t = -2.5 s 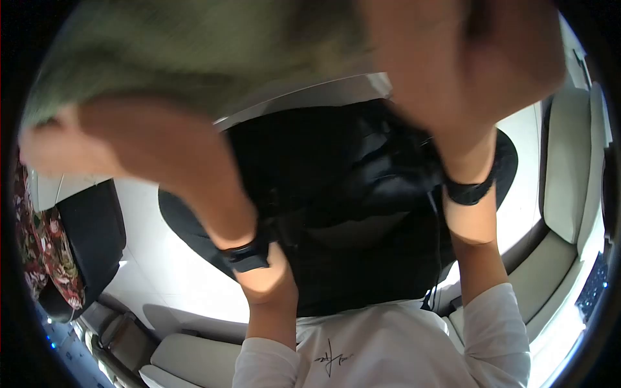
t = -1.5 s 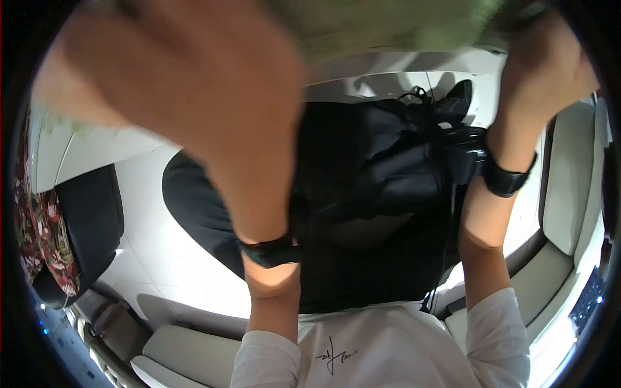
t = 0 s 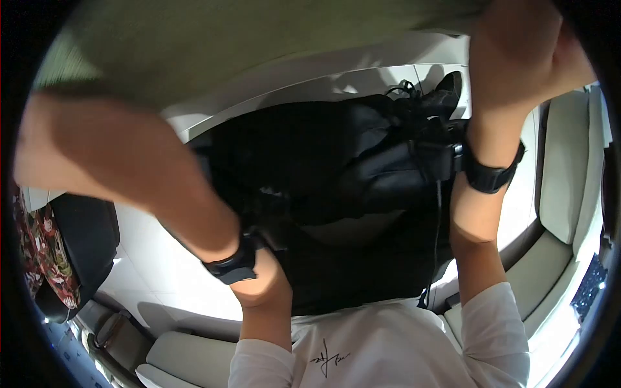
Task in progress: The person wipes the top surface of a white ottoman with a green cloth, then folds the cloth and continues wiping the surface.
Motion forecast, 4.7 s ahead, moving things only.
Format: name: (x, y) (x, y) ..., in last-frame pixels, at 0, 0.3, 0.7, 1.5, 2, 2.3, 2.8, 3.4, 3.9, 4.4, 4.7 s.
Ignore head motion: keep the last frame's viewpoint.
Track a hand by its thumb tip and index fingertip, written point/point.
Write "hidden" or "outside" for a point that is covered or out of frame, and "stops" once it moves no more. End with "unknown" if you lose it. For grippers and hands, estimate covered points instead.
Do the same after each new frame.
green cloth: (267, 34) (303, 34) (393, 15) (254, 25) outside (206, 24) (226, 21) (266, 27) (348, 5) (435, 3) (186, 49)
left hand: (95, 81)/(61, 79) (113, 65)/(74, 61) (173, 35)/(117, 19) unknown
right hand: outside/(515, 1) (526, 5)/(526, 7) unknown

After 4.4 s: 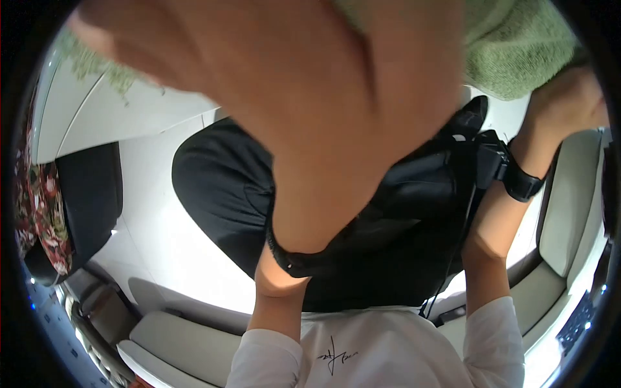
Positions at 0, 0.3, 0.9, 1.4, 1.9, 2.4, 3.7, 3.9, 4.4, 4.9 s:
green cloth: (505, 47) (315, 13) outside hidden hidden hidden hidden hidden hidden hidden
left hand: (254, 5)/outside (89, 82)/(52, 76) unknown

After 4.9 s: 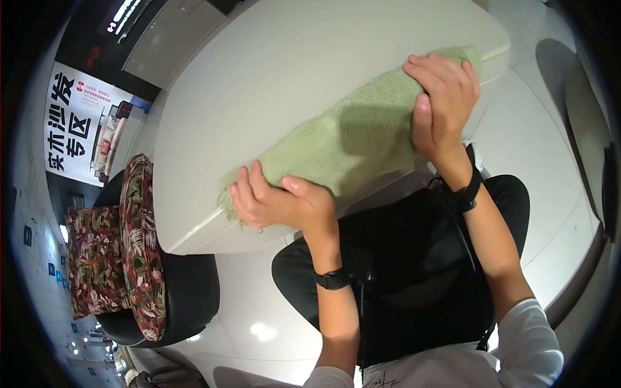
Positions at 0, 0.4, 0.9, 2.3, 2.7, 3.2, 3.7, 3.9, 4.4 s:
green cloth: (349, 144) (359, 160) (322, 152) (314, 146) (315, 143) (309, 147) (306, 147) (308, 139) (308, 142)
left hand: (285, 175)/(251, 164) (294, 194)/(260, 176) (259, 166)/(230, 144) (288, 213)/(232, 142) (278, 211)/(230, 140) (254, 185)/(226, 167) (241, 177)/(221, 170) (243, 176)/(223, 167) (243, 211)/(220, 179)
right hand: (420, 92)/(408, 66) (427, 103)/(422, 82) (357, 133)/(386, 69) (360, 163)/(360, 72) (387, 153)/(361, 72) (396, 133)/(399, 82) (413, 117)/(409, 73) (407, 108)/(408, 78) (394, 102)/(398, 89)

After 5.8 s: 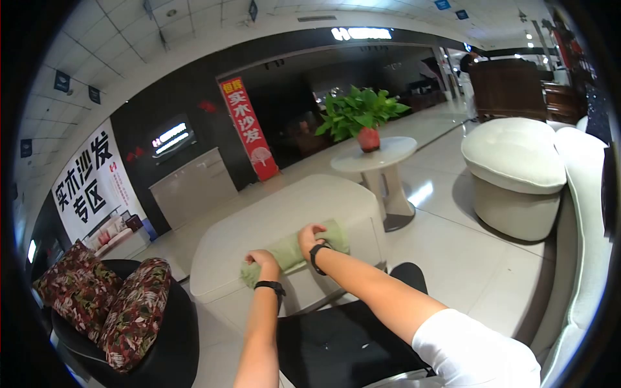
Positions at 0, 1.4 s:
green cloth: (289, 251) (303, 244)
left hand: (263, 264)/(257, 262) (288, 274)/(274, 240)
right hand: (324, 239)/(323, 230) (334, 247)/(319, 219)

